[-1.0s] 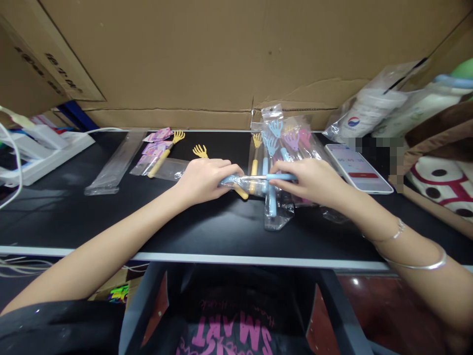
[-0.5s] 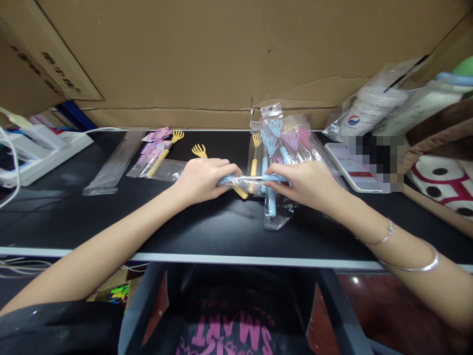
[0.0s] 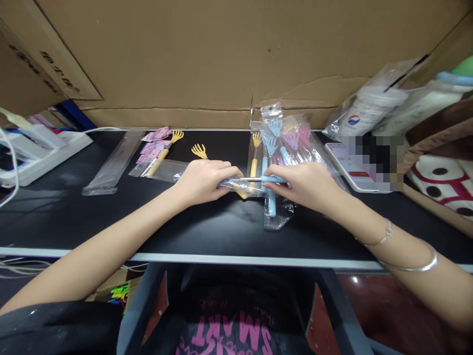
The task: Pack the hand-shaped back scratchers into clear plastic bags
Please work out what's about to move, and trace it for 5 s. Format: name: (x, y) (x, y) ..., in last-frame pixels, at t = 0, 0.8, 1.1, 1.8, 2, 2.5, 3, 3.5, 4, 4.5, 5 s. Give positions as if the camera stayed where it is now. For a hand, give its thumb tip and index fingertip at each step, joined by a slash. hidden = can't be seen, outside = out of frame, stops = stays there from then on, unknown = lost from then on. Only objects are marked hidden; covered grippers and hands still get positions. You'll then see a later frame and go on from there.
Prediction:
right hand: (265, 182)/(271, 178) (265, 183)/(269, 180) (265, 187)/(267, 185) stops

